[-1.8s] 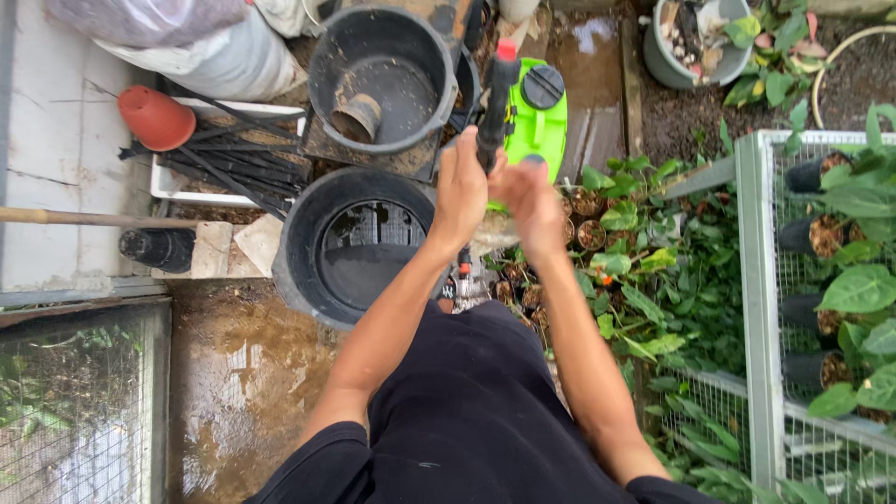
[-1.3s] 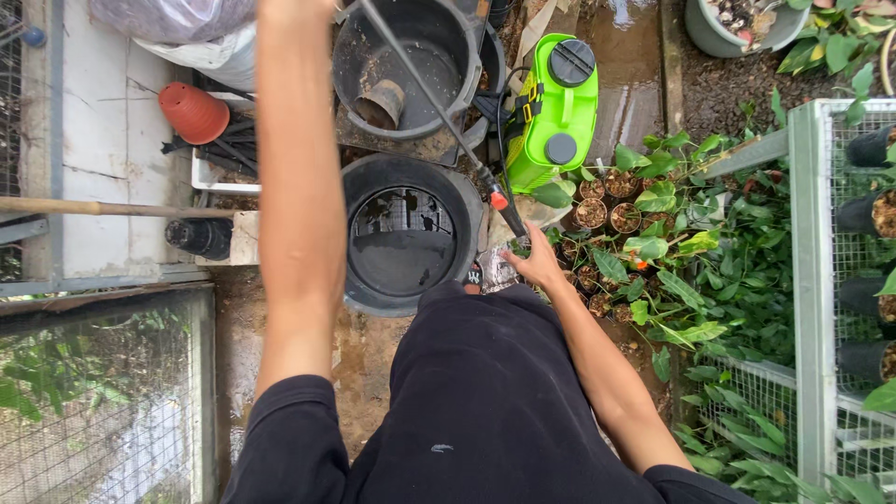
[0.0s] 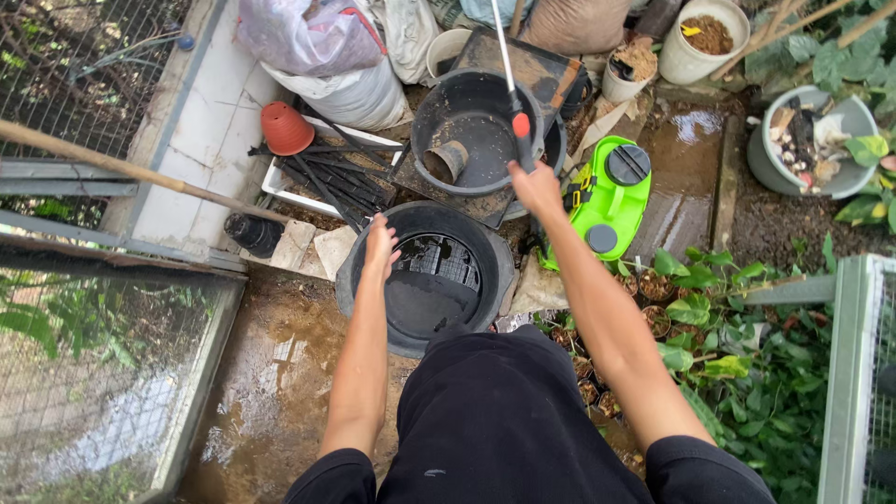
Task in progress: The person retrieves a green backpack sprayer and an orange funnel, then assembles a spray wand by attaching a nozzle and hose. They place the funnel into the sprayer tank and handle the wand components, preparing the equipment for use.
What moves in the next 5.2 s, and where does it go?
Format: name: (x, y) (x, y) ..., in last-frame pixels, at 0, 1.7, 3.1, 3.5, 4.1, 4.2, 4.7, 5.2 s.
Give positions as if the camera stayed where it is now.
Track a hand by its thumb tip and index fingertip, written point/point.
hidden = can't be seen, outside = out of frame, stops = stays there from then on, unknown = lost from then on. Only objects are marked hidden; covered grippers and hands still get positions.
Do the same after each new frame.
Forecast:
orange funnel with black spout: (658, 364) (658, 364) hidden hidden (543, 494) (536, 493) outside outside
left hand: (383, 211)/(387, 216) (458, 444)/(465, 444) outside outside (566, 454)/(563, 468) (572, 482)/(564, 499) outside outside
right hand: (510, 166)/(522, 174) (476, 252)/(486, 253) unknown

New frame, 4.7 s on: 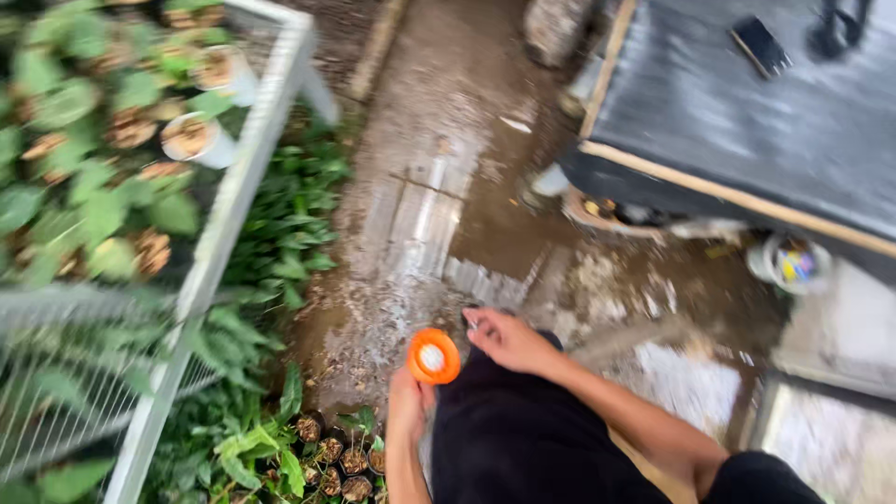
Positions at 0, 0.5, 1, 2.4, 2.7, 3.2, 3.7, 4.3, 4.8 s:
orange funnel with black spout: (433, 357) (429, 206) (489, 14) outside outside outside outside outside outside
left hand: (415, 357)/(431, 370) (421, 192)/(423, 190) outside/(478, 1) outside outside outside outside outside outside
right hand: (470, 336)/(467, 324) (476, 177)/(462, 188) outside outside outside outside outside outside outside

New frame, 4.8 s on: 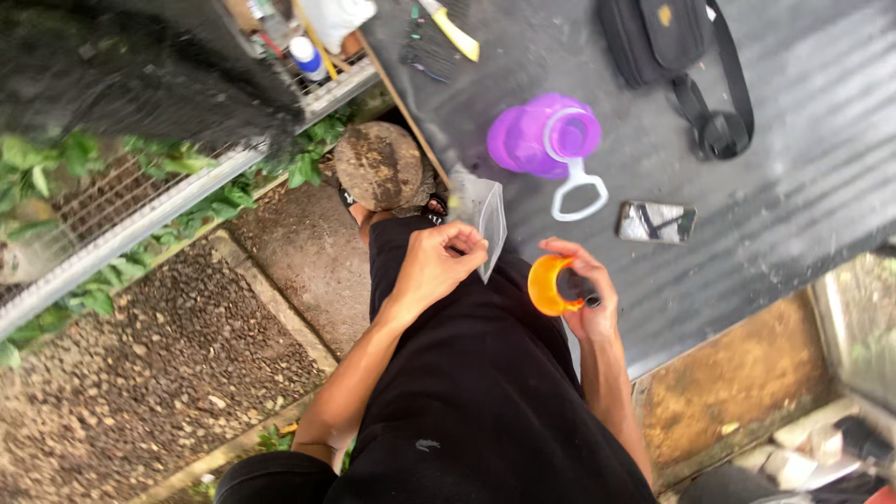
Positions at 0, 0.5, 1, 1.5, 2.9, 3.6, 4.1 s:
orange funnel with black spout: (557, 286) (543, 249) (559, 241) (539, 238) (514, 250) (513, 248) (508, 243)
clear plastic zip bag: (479, 221) (497, 214) (496, 222) (489, 217) (470, 212) (508, 236) (506, 252)
left hand: (485, 246)/(479, 242) (502, 255)/(498, 248) (513, 253)/(508, 247) (519, 250)/(515, 240) (491, 251)/(488, 252) (498, 248)/(486, 241) (497, 262)/(491, 255)
right hand: (578, 263)/(548, 244) (546, 239)/(546, 222) (548, 234)/(572, 221) (528, 267)/(552, 234) (514, 259)/(527, 207) (513, 232)/(527, 228) (525, 237)/(538, 244)

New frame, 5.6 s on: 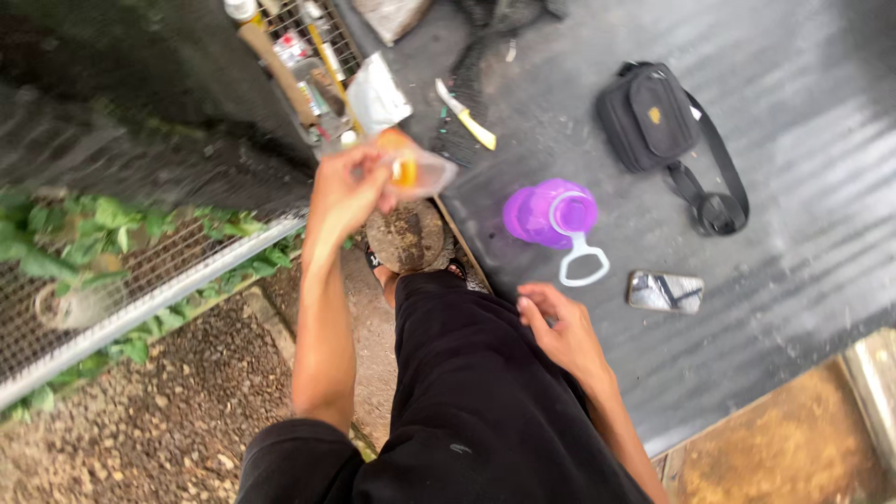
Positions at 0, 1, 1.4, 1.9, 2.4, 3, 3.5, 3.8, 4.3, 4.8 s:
orange funnel with black spout: (399, 164) (523, 305) (515, 292) (508, 291) (520, 305) (527, 286) (520, 300) (515, 310) (498, 312) (500, 311)
clear plastic zip bag: (413, 169) (525, 305) (521, 295) (516, 295) (520, 308) (533, 285) (522, 301) (514, 313) (488, 319) (492, 316)
left hand: (387, 164)/(394, 162) (523, 316)/(529, 301) (513, 323)/(524, 309) (509, 332)/(513, 315) (526, 331)/(529, 320) (522, 314)/(531, 297) (517, 302)/(529, 287) (507, 340)/(519, 321) (474, 341)/(480, 328) (474, 333)/(478, 319)
right hand: (521, 302)/(522, 285) (548, 314)/(545, 302) (546, 317)/(547, 305) (530, 327)/(528, 316) (534, 320)/(536, 312) (537, 257)/(540, 253) unknown

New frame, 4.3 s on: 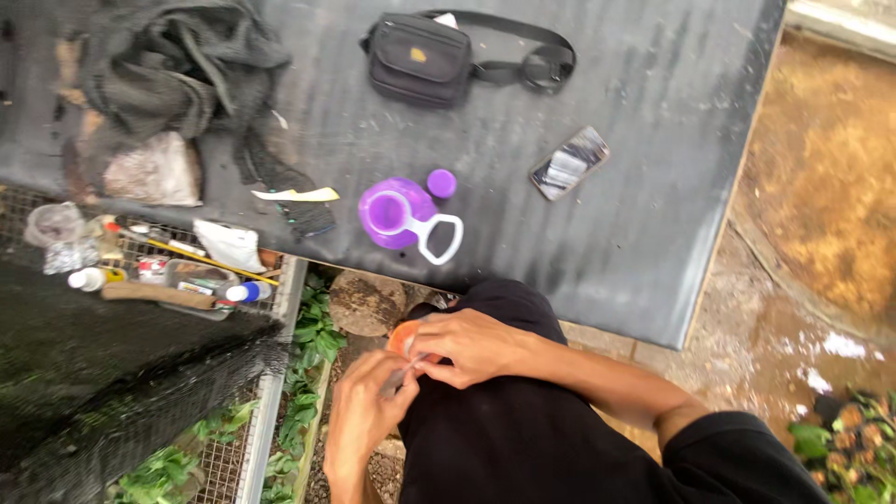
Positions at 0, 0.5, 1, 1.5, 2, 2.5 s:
orange funnel with black spout: (405, 339) (409, 334) (413, 327) (401, 339) (404, 334) (409, 311)
clear plastic zip bag: (402, 351) (405, 344) (405, 343) (395, 348) (388, 342) (397, 314)
left hand: (410, 375)/(405, 361) (404, 369)/(397, 357) (387, 380)/(380, 361) (398, 386)/(395, 372) (422, 372)/(392, 336) (401, 350)/(396, 335)
right hand: (422, 370)/(419, 360) (421, 366)/(420, 356) (424, 361)/(422, 354) (427, 367)/(420, 354) (415, 363)/(408, 355) (431, 296)/(426, 291)

